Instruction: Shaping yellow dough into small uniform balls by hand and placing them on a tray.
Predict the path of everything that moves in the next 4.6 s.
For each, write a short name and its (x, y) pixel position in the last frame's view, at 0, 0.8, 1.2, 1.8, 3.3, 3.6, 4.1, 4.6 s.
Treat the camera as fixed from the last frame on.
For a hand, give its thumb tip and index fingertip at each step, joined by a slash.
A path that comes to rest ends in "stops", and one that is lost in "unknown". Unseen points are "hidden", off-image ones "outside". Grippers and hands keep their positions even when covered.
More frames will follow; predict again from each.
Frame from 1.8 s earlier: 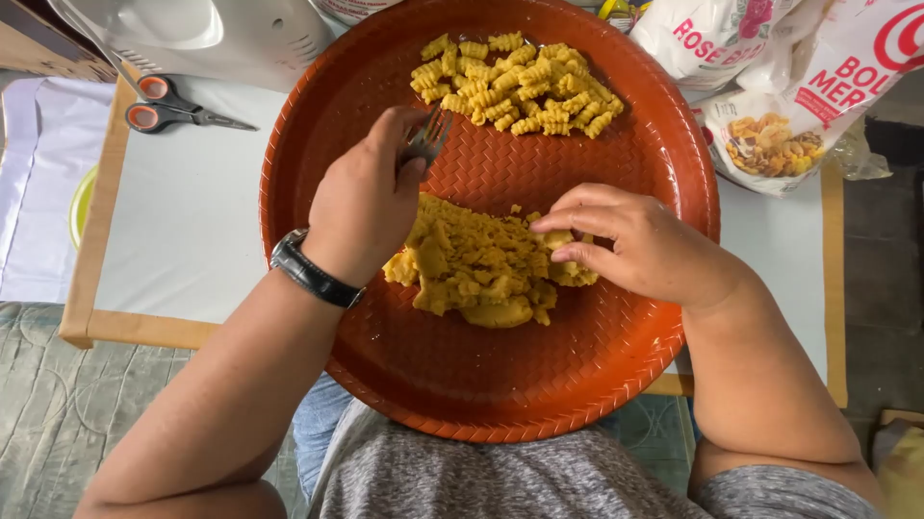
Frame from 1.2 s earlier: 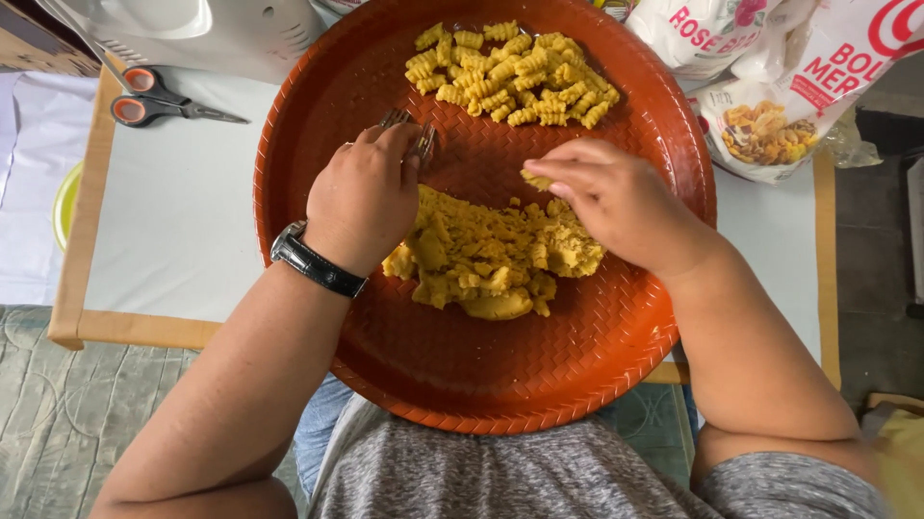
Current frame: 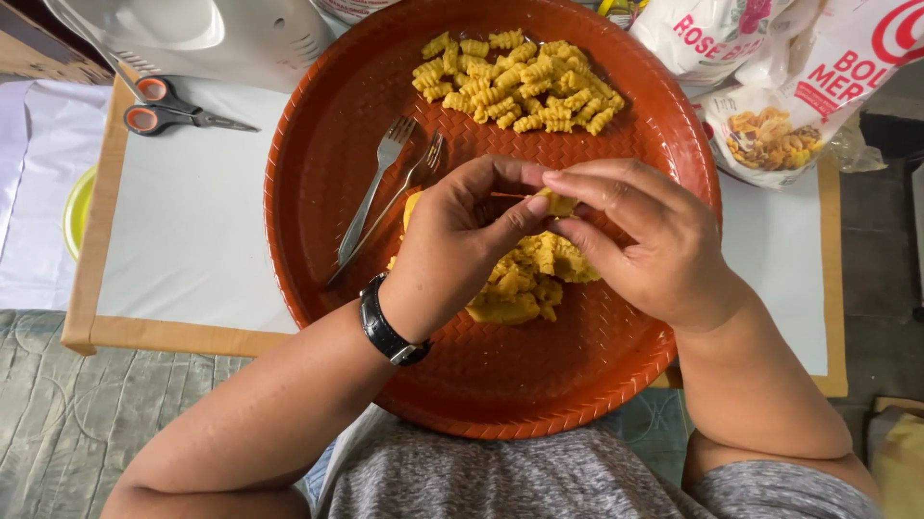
small yellow dough ball: (560, 202) (577, 194) hidden hidden hidden hidden hidden (500, 246)
small yellow dough piece: hidden (545, 199) (587, 149) (553, 92) (546, 100) (563, 116) (581, 149) (567, 137)
left hand: (546, 202)/(549, 183) (534, 202)/(544, 170) (454, 109)/(602, 120) (379, 77)/(570, 48) (372, 85)/(563, 62) (400, 90)/(578, 81) (462, 115)/(602, 119) (461, 108)/(589, 106)
right hand: (558, 217)/(552, 179) (572, 203)/(576, 170) (542, 239)/(504, 211) (488, 327)/(464, 273) (511, 292)/(502, 224) (534, 252)/(498, 229) (524, 277)/(509, 253) (524, 247)/(508, 233)

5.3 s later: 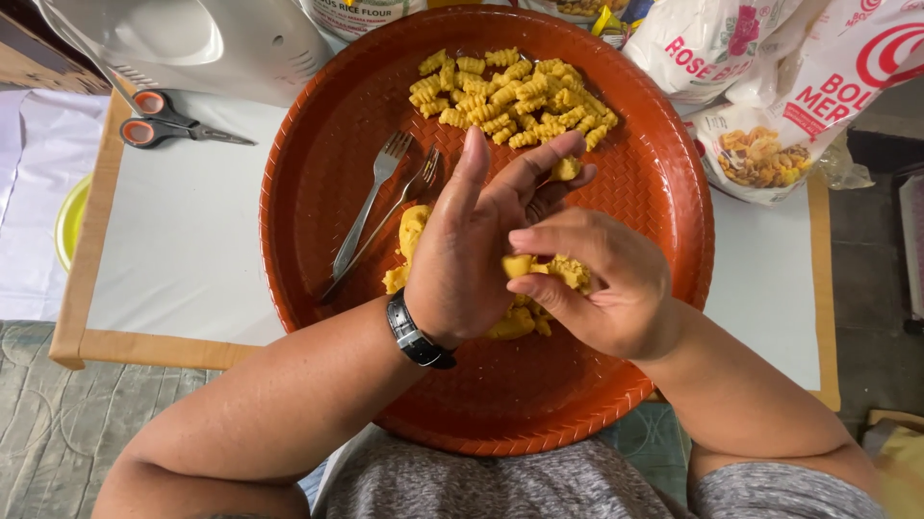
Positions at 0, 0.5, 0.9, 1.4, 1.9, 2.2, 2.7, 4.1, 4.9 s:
small yellow dough piece: (566, 169) (563, 161) (554, 142) (569, 147) (525, 108) (534, 111) (556, 141) (548, 133) (563, 144)
left hand: (467, 138)/(584, 137) (452, 131)/(580, 128) (426, 125)/(570, 106) (429, 124)/(586, 115) (363, 104)/(537, 66) (369, 109)/(544, 76) (411, 121)/(568, 103) (398, 118)/(560, 97) (422, 124)/(577, 115)
right hand: (514, 285)/(522, 243) (523, 313)/(500, 268) (525, 315)/(485, 279) (499, 306)/(497, 236) (481, 342)/(461, 287) (496, 301)/(495, 248) (477, 351)/(452, 304) (473, 366)/(444, 309) (483, 323)/(483, 248)

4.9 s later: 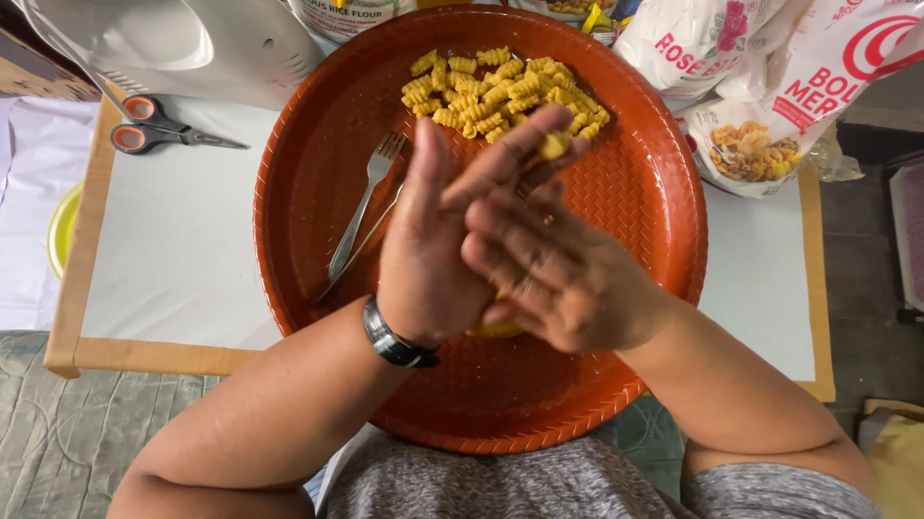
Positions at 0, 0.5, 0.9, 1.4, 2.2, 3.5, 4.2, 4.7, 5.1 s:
small yellow dough ball: hidden hidden hidden hidden hidden hidden hidden (624, 122) (600, 147)
small yellow dough piece: (553, 144) (518, 114) (506, 109) (554, 148) (544, 138) (534, 130) (548, 142) (512, 119) (498, 111)
left hand: (412, 128)/(567, 115) (363, 117)/(532, 81) (349, 112)/(517, 68) (420, 132)/(570, 113) (400, 127)/(557, 103) (391, 124)/(546, 91) (428, 128)/(560, 111) (388, 112)/(520, 83) (370, 104)/(505, 75)
right hand: (478, 324)/(476, 250) (486, 325)/(476, 255) (473, 360)/(447, 300) (475, 334)/(459, 283) (485, 306)/(488, 241) (481, 347)/(462, 290) (498, 281)/(478, 258) (640, 128)/(628, 102) (583, 151)/(581, 137)

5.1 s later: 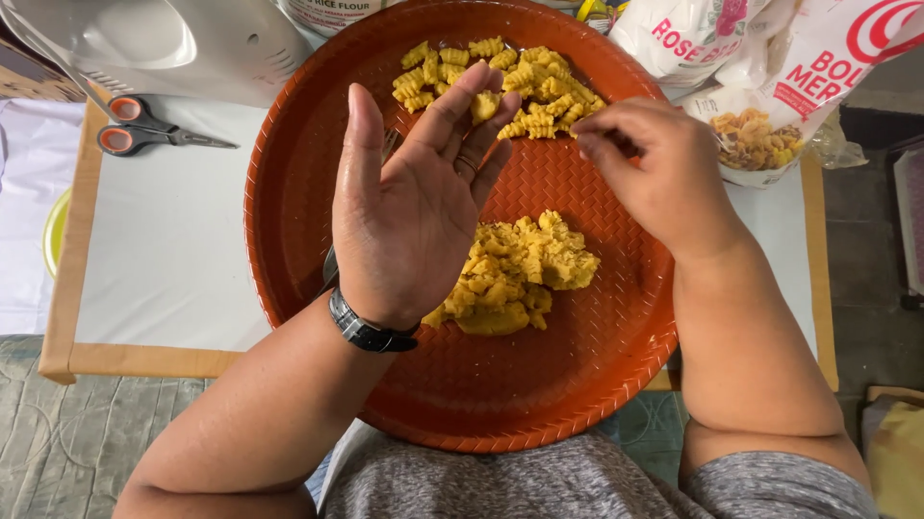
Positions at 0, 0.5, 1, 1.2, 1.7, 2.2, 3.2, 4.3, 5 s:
small yellow dough ball: (589, 146) (569, 170) stops
small yellow dough piece: (485, 105) (479, 104) (475, 104) (475, 108) (478, 111) (521, 170) hidden hidden hidden
yellow dough lump: hidden hidden hidden hidden (539, 214) (559, 157) (584, 138) hidden (474, 255)
left hand: (351, 102)/(493, 67) (347, 102)/(485, 67) (344, 100)/(483, 65) (350, 103)/(485, 68) (362, 105)/(490, 71) (496, 161)/(537, 139) (536, 192)/(563, 174) (450, 152)/(610, 125) (332, 29)/outside
right hand: (577, 144)/(575, 130) (581, 156)/(574, 146) (532, 272)/(539, 273) (530, 262)/(529, 265) (539, 217)/(528, 202) (551, 195)/(557, 131) (578, 164)/(588, 118) (469, 398)/(441, 270) (465, 432)/(414, 306)

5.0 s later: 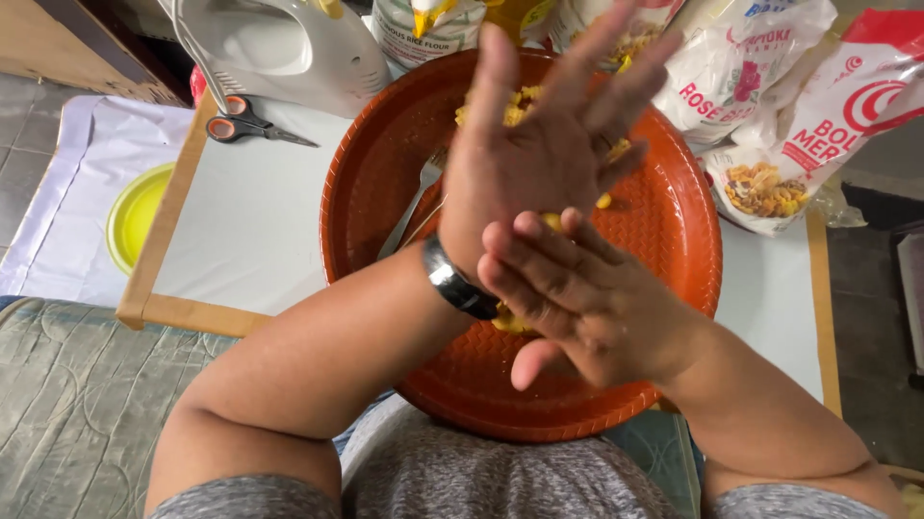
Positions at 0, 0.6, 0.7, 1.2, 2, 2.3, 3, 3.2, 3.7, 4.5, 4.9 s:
left hand: (488, 42)/(634, 2) (468, 45)/(602, 17) (433, 35)/outside (504, 64)/(628, 58) (493, 68)/(620, 61) (522, 73)/(651, 74) (512, 68)/(640, 58) (498, 67)/(614, 48) (489, 64)/(613, 57) (465, 59)/(581, 18) (489, 72)/(609, 48)
right hand: (512, 389)/(489, 266) (516, 276)/(531, 166) (501, 332)/(501, 219) (494, 299)/(492, 219) (529, 265)/(545, 176) (518, 279)/(540, 189) (532, 268)/(548, 181) (511, 337)/(492, 256) (530, 263)/(547, 173) (522, 327)/(513, 237) (506, 335)/(487, 255)

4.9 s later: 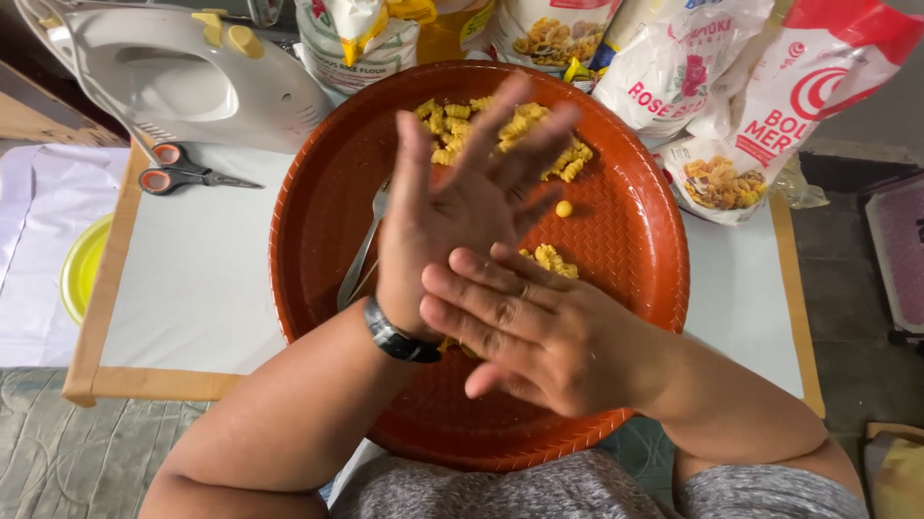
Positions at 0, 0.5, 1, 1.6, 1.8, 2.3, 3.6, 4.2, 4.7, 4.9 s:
yellow dough lump: hidden hidden hidden (453, 241) (455, 240) (460, 235) (474, 221) stops
left hand: (397, 125)/(528, 79) (395, 121)/(528, 80) (381, 124)/(512, 74) (367, 116)/(494, 58) (416, 131)/(553, 101) (370, 111)/(493, 53) (364, 118)/(502, 60) (418, 124)/(542, 105) (389, 115)/(508, 70) (401, 118)/(522, 84)
right hand: (462, 387)/(429, 310) (485, 313)/(483, 218) (470, 384)/(432, 305) (476, 352)/(459, 269) (475, 316)/(476, 231) (482, 350)/(469, 266) (488, 311)/(485, 227) (477, 298)/(481, 212) (468, 358)/(453, 270) (480, 302)/(485, 209)

